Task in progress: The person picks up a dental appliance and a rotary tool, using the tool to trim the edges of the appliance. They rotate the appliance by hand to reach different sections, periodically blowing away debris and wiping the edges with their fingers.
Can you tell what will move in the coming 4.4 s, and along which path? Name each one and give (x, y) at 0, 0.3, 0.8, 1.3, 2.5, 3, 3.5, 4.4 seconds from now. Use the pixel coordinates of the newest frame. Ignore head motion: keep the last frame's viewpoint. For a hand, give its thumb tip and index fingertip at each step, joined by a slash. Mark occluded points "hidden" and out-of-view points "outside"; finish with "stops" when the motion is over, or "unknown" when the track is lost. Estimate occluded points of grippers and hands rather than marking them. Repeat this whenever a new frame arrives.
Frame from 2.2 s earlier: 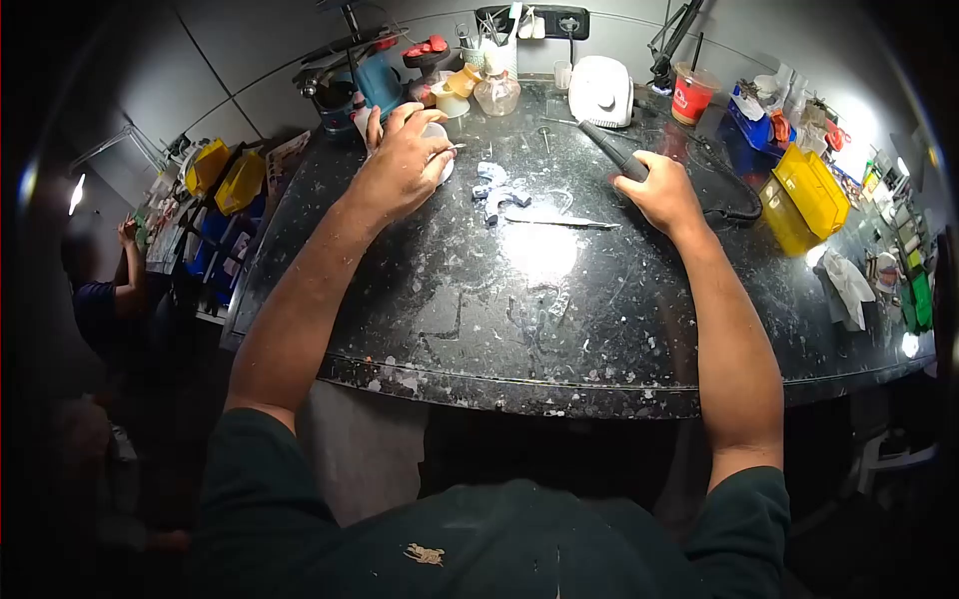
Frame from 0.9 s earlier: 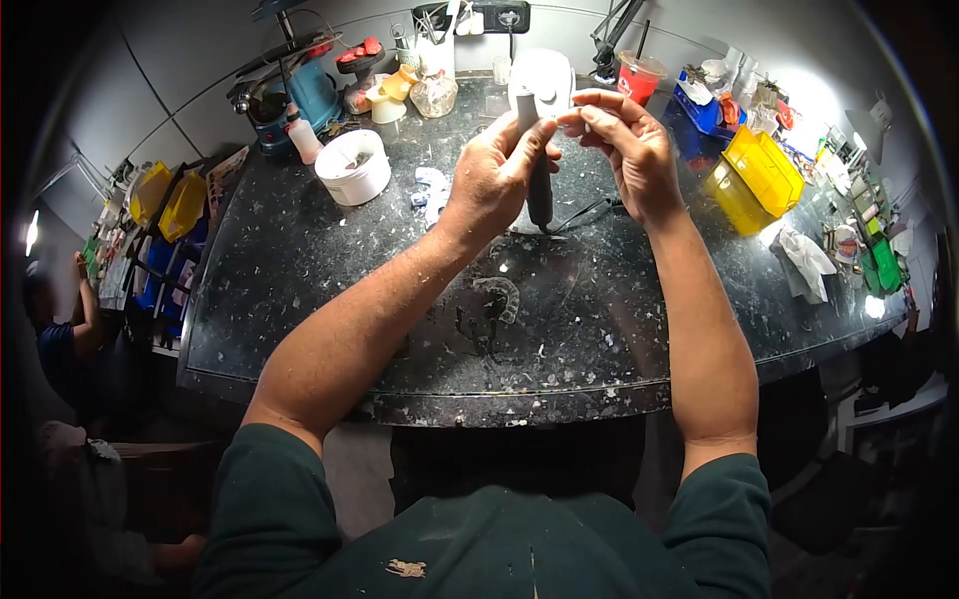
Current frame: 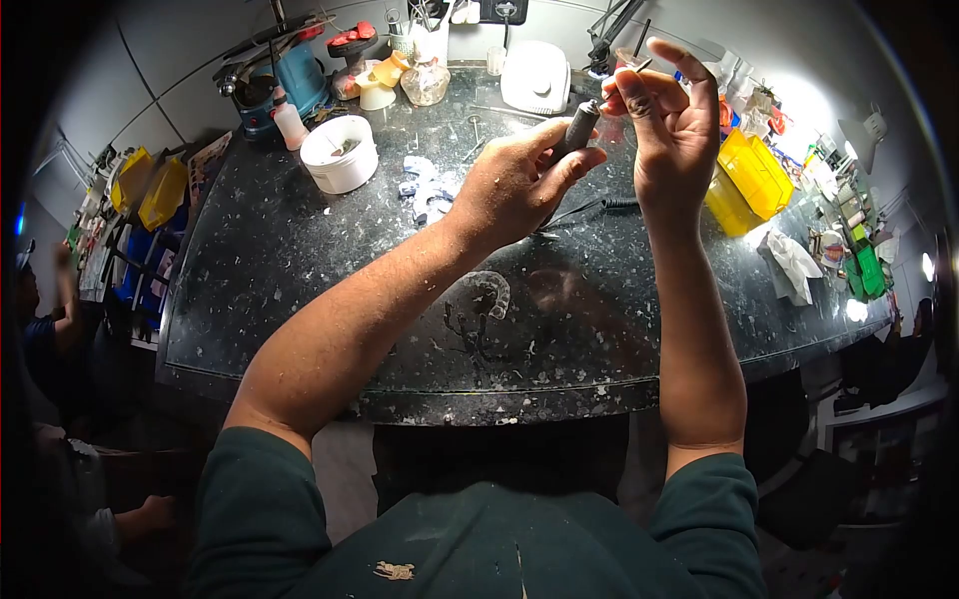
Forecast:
dark gray rotary tool handpiece: (563, 154) (567, 153) (556, 158) (627, 158) (650, 152) (585, 173) (580, 188) (612, 168)
clear plastic dental aligner: (489, 291) (489, 291) (489, 291) (489, 291) (489, 292) (473, 183) (461, 164) (459, 155)
small metal bur bit: (635, 70) (627, 73) hidden hidden (568, 117) hidden hidden (494, 141)
left hand: (595, 161)/(590, 141) (595, 164)/(588, 146) (581, 189)/(564, 158) (592, 204)/(587, 185) (476, 295)/(511, 273) (447, 199)/(446, 182) (439, 186)/(440, 167) (430, 184)/(431, 166)
right hand: (622, 81)/(643, 47) (612, 86)/(633, 59) (563, 107)/(570, 67) (785, 110)/(613, 38) (598, 124)/(587, 116) (509, 157)/(512, 128) (496, 162)/(506, 122) (535, 134)/(532, 129)

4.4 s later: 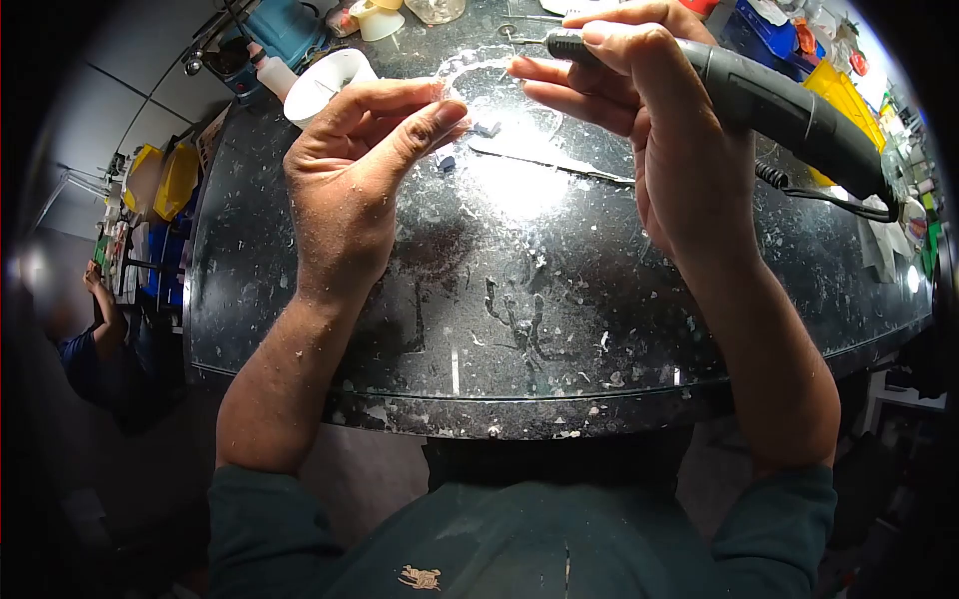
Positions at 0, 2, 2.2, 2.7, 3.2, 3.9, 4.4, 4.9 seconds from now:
dark gray rotary tool handpiece: (742, 93) (745, 104) (746, 104) (742, 100) (742, 97) (686, 101) (717, 66) (730, 93)
clear plastic dental aligner: (479, 72) (490, 82) (490, 82) (490, 85) (489, 82) (492, 101) (480, 84) (484, 82)
small metal bur bit: (527, 40) (522, 63) (522, 64) (520, 67) (519, 64) (528, 26) (534, 4) (520, 50)
right hand: (602, 24)/(593, 19) (565, 58)/(570, 51) (569, 60)/(569, 55) (569, 54)/(574, 52) (579, 50)/(561, 27) (531, 100)/(523, 32) (621, 13)/(581, 4) (607, 56)/(581, 45)

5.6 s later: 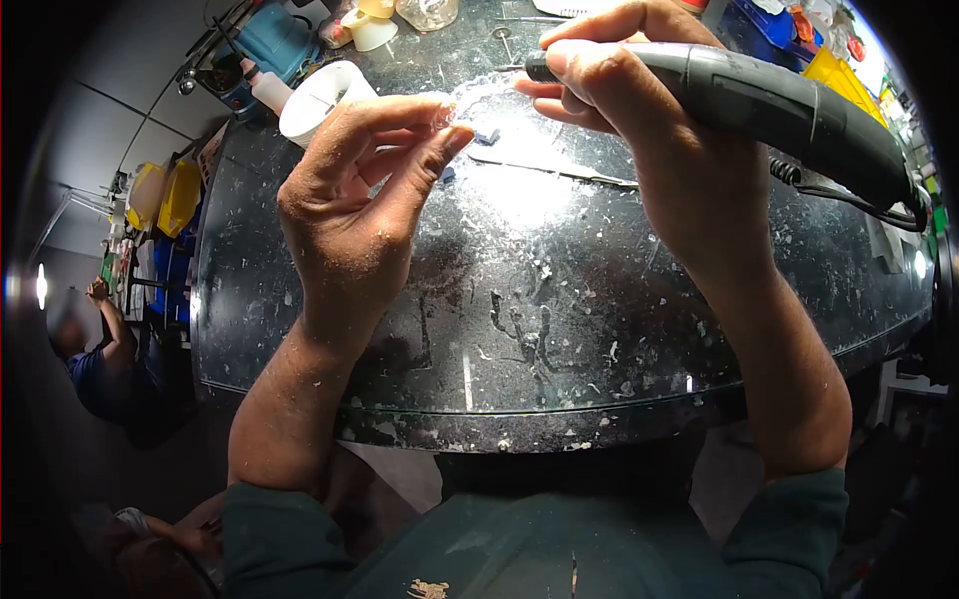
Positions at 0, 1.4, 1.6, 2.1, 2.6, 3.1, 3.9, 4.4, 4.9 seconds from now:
dark gray rotary tool handpiece: (737, 94) (728, 88) (728, 86) (734, 71) (698, 68) (673, 75) (678, 98) (671, 73) (693, 77)
clear plastic dental aligner: (484, 96) (485, 109) (485, 110) (485, 102) (492, 97) (473, 97) (457, 109) (480, 110) (461, 108)
small metal bur bit: (509, 67) (504, 87) (502, 88) (510, 74) (500, 48) (486, 48) (481, 36) (490, 47) (472, 69)
left hand: (452, 147)/(440, 111) (457, 144)/(453, 107) (457, 142)/(453, 106) (455, 140)/(449, 105) (454, 144)/(444, 102) (435, 138)/(429, 91) (440, 148)/(431, 84) (443, 156)/(427, 105) (434, 148)/(422, 104)
right hand: (613, 55)/(574, 33) (563, 82)/(561, 55) (559, 85)/(560, 53) (551, 57)/(558, 38) (559, 87)/(535, 58) (533, 102)/(517, 38) (525, 112)/(513, 26) (544, 77)/(534, 44) (584, 47)/(553, 37)

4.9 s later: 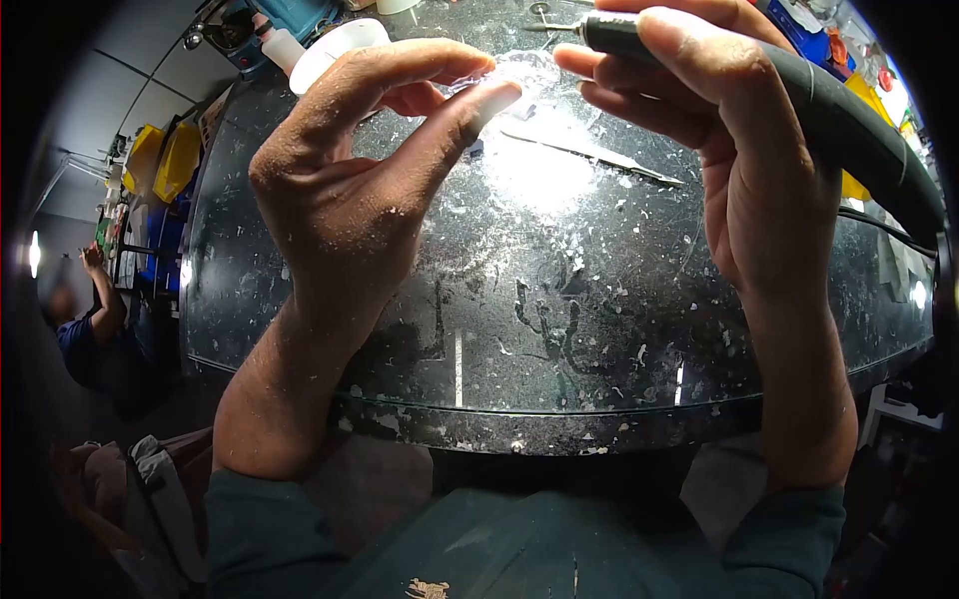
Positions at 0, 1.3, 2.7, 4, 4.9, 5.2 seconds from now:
dark gray rotary tool handpiece: (791, 90) hidden (781, 117) (767, 111) (707, 80) (714, 85)
clear plastic dental aligner: (517, 72) (532, 88) (533, 103) (529, 91) (570, 132) (570, 110)
small metal bur bit: (548, 27) hidden (540, 82) (539, 3) (537, 50) (536, 61)
left hand: (479, 113)/(473, 60) (483, 120)/(487, 86) (491, 132)/(490, 101) (504, 133)/(498, 76) (525, 163)/(519, 95) (517, 133)/(508, 76)

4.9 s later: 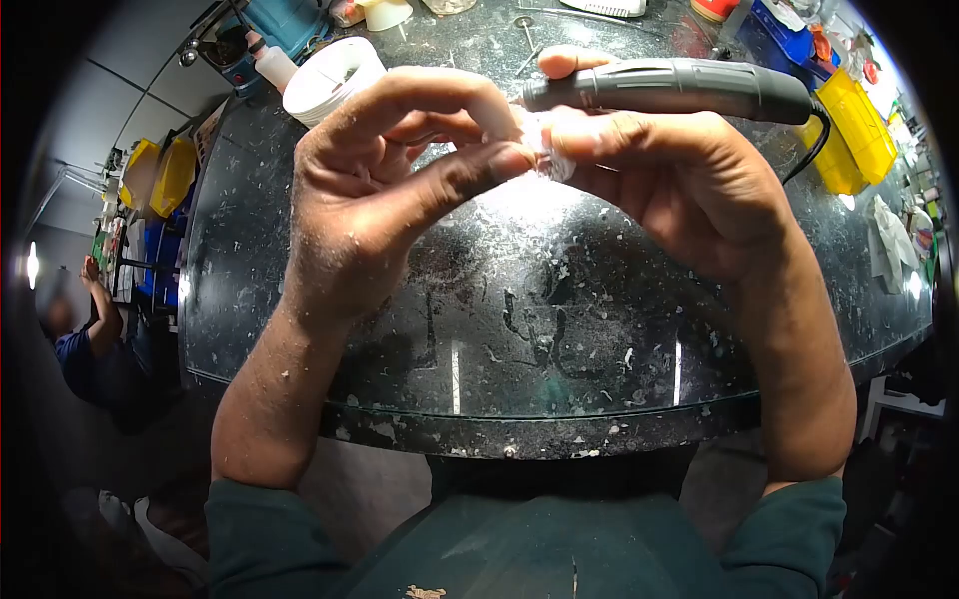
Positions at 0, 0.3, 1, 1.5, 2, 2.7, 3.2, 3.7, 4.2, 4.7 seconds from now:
dark gray rotary tool handpiece: (677, 88) (685, 92) (771, 99) hidden hidden hidden hidden hidden hidden hidden
clear plastic dental aligner: (545, 147) (545, 125) (495, 89) (506, 97) (510, 104) (512, 112) (516, 113) (515, 114) stops
small metal bur bit: (512, 69) (513, 80) (554, 14) hidden hidden hidden hidden hidden hidden hidden
left hand: (503, 178)/(496, 114) (494, 150)/(485, 96) (458, 123)/(452, 83) (470, 137)/(462, 94) (474, 143)/(474, 105) (481, 139)/(478, 109) (477, 150)/(481, 113) (477, 149)/(475, 111) (476, 145)/(464, 115) (479, 152)/(463, 122)
right hand: (607, 131)/(539, 76) (614, 95)/(552, 60) outside unknown

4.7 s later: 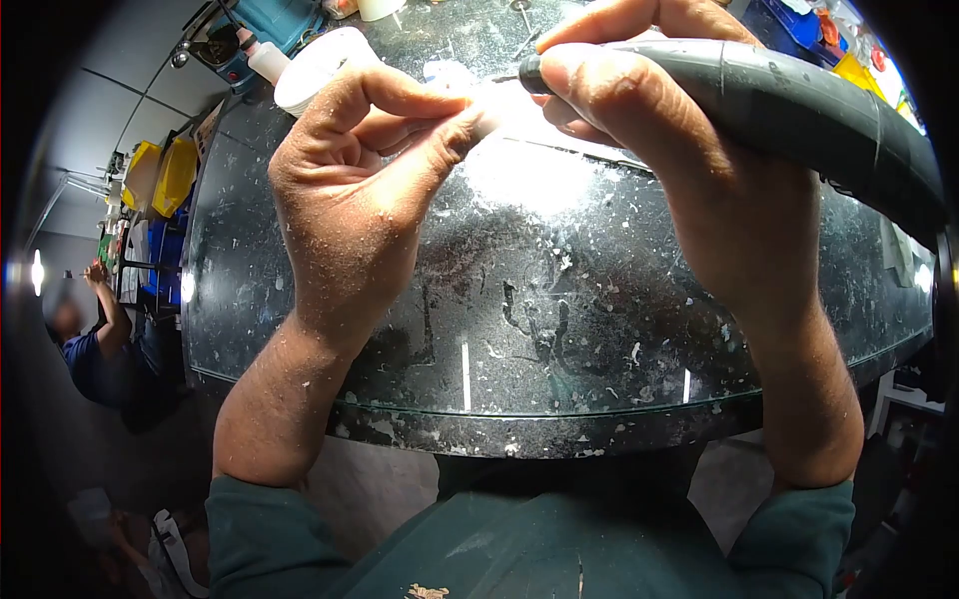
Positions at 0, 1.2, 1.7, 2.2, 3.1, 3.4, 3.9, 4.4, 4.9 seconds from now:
dark gray rotary tool handpiece: hidden hidden hidden hidden (742, 59) (714, 106) (709, 147) (706, 131) (722, 141)
clear plastic dental aligner: (502, 100) (504, 105) (507, 102) (523, 108) (515, 95) (496, 69) (502, 79) (488, 72) (486, 69)
left hand: (469, 136)/(450, 104) (465, 142)/(449, 110) (477, 128)/(455, 99) (495, 141)/(482, 84) (472, 108)/(475, 90) (464, 93)/(451, 54) (471, 113)/(454, 84) (466, 103)/(445, 63) (441, 96)/(428, 55)

